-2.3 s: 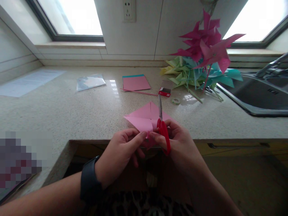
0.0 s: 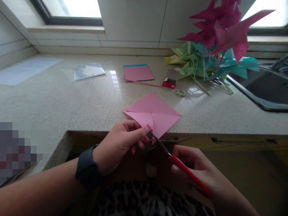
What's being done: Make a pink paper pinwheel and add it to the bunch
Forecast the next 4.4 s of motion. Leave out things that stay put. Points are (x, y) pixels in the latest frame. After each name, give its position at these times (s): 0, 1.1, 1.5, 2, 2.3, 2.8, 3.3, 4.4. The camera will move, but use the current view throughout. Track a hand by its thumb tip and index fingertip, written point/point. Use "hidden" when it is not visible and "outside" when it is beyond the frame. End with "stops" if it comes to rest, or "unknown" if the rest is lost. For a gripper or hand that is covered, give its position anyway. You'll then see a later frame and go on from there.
red-handled scissors: (175, 160) (174, 158) (174, 158) (173, 158) (173, 157) (171, 156) (163, 154) (162, 154)
left hand: (153, 127)/(148, 136) (153, 128)/(148, 136) (153, 127)/(148, 136) (152, 127)/(148, 137) (153, 126)/(148, 136) (152, 125)/(148, 135) (150, 122)/(146, 133) (150, 122)/(147, 132)
right hand: (169, 167)/(180, 171) (167, 164)/(179, 170) (167, 164)/(179, 170) (166, 164)/(176, 169) (165, 164)/(177, 169) (165, 163)/(176, 170) (156, 162)/(166, 169) (156, 162)/(164, 167)

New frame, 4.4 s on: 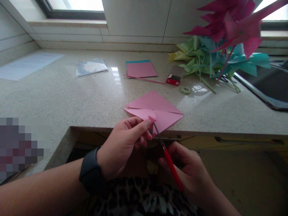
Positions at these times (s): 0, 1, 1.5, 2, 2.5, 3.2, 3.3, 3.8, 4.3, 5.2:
red-handled scissors: (166, 152) (165, 150) (171, 156) (170, 156) (169, 156) (176, 157) (178, 157) (187, 153) (193, 146) (193, 144)
left hand: (155, 119)/(151, 129) (155, 118)/(150, 129) (151, 118)/(148, 127) (152, 119)/(149, 130) (153, 120)/(149, 129) (149, 116)/(149, 127) (151, 118)/(148, 126) (158, 130)/(154, 125) (159, 132)/(156, 131) (165, 150)/(169, 121)
right hand: (159, 160)/(167, 165) (159, 159)/(168, 165) (164, 163)/(175, 169) (163, 163)/(175, 170) (163, 163)/(176, 172) (170, 163)/(183, 173) (170, 162)/(184, 171) (178, 156)/(190, 166) (184, 149)/(194, 159) (186, 149)/(195, 160)

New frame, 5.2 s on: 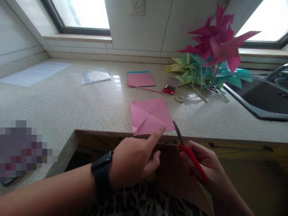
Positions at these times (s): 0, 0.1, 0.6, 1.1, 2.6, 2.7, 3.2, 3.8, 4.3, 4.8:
pink paper square with diagonal cuts: (151, 115) (151, 115) (155, 119) (157, 120) (156, 120) (155, 120) (154, 120) (153, 120) stops
red-handled scissors: (185, 148) (186, 148) (185, 151) (187, 141) (173, 134) (172, 134) (170, 133) (171, 134) (170, 134) (176, 148)
left hand: (159, 153)/(164, 126) (157, 152)/(160, 126) (153, 144)/(155, 136) (152, 138)/(153, 137) (160, 139)/(158, 147) (161, 141)/(157, 148) (161, 142)/(159, 146) (161, 142)/(159, 146) (162, 144)/(159, 151) (160, 140)/(157, 147)
right hand: (178, 152)/(186, 163) (179, 153)/(187, 163) (177, 153)/(186, 163) (176, 145)/(180, 149) (161, 140)/(166, 139) (159, 141)/(165, 140) (157, 140)/(163, 139) (159, 141)/(164, 141) (156, 142)/(163, 141) (171, 154)/(177, 160)

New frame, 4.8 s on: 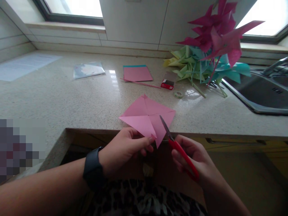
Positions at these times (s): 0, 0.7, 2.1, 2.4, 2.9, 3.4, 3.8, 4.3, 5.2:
pink paper square with diagonal cuts: (148, 116) (148, 116) (148, 116) (148, 116) (144, 113) (143, 112) (142, 113) (139, 111) (146, 116)
red-handled scissors: (175, 145) (180, 165) (179, 165) (177, 164) (167, 160) (165, 159) (165, 159) (170, 162) (172, 167)
left hand: (158, 137)/(155, 144) (157, 136)/(155, 144) (156, 136)/(154, 143) (156, 134)/(154, 142) (153, 128)/(151, 139) (153, 127)/(149, 139) (152, 126)/(149, 139) (146, 124)/(143, 134) (150, 131)/(145, 141)
right hand: (170, 151)/(176, 157) (176, 174)/(185, 176) (173, 172)/(185, 177) (172, 172)/(185, 179) (161, 168)/(171, 171) (160, 165)/(170, 171) (161, 165)/(171, 172) (162, 169)/(174, 176) (167, 176)/(176, 181)

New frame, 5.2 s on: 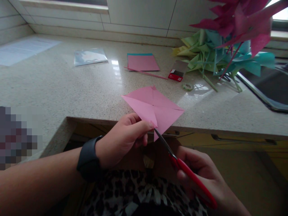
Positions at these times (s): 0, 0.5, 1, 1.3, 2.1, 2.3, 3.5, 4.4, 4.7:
pink paper square with diagonal cuts: (153, 107) (156, 109) (162, 113) (161, 110) (162, 105) (161, 105) (152, 105) (156, 104) (157, 103)
red-handled scissors: (178, 163) (178, 164) (178, 179) (178, 179) (203, 146) (205, 140) (196, 143) (185, 145) (185, 142)
left hand: (157, 124)/(151, 134) (157, 125)/(152, 133) (156, 131)/(151, 135) (155, 122)/(149, 131) (157, 130)/(157, 124) (154, 127)/(153, 124) (130, 105)/(132, 97) (155, 130)/(159, 132) (157, 126)/(156, 129)
right hand: (174, 171)/(181, 176) (174, 173)/(184, 180) (176, 193)/(190, 193) (175, 194)/(188, 191) (196, 150)/(201, 161) (198, 145)/(202, 157) (189, 146)/(196, 156) (178, 149)/(185, 159) (178, 146)/(185, 157)

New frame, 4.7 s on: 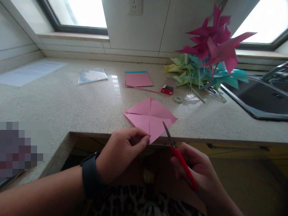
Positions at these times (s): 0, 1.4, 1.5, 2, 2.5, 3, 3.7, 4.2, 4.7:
red-handled scissors: (176, 152) (173, 128) (173, 128) (172, 134) (171, 134) (169, 132) (168, 132) (173, 162) (173, 165)
left hand: (150, 138)/(151, 141) (158, 143)/(151, 158) (157, 139)/(155, 155) (149, 132)/(145, 150) (150, 133)/(145, 149) (157, 140)/(152, 150) (156, 141)/(153, 149) (153, 137)/(147, 146) (152, 136)/(145, 146)
right hand: (169, 156)/(177, 166) (156, 134)/(163, 137) (157, 134)/(163, 137) (156, 143)/(160, 143) (154, 142)/(160, 140) (154, 141)/(161, 140) (156, 138)/(162, 142) (169, 170)/(180, 174) (169, 173)/(181, 177)

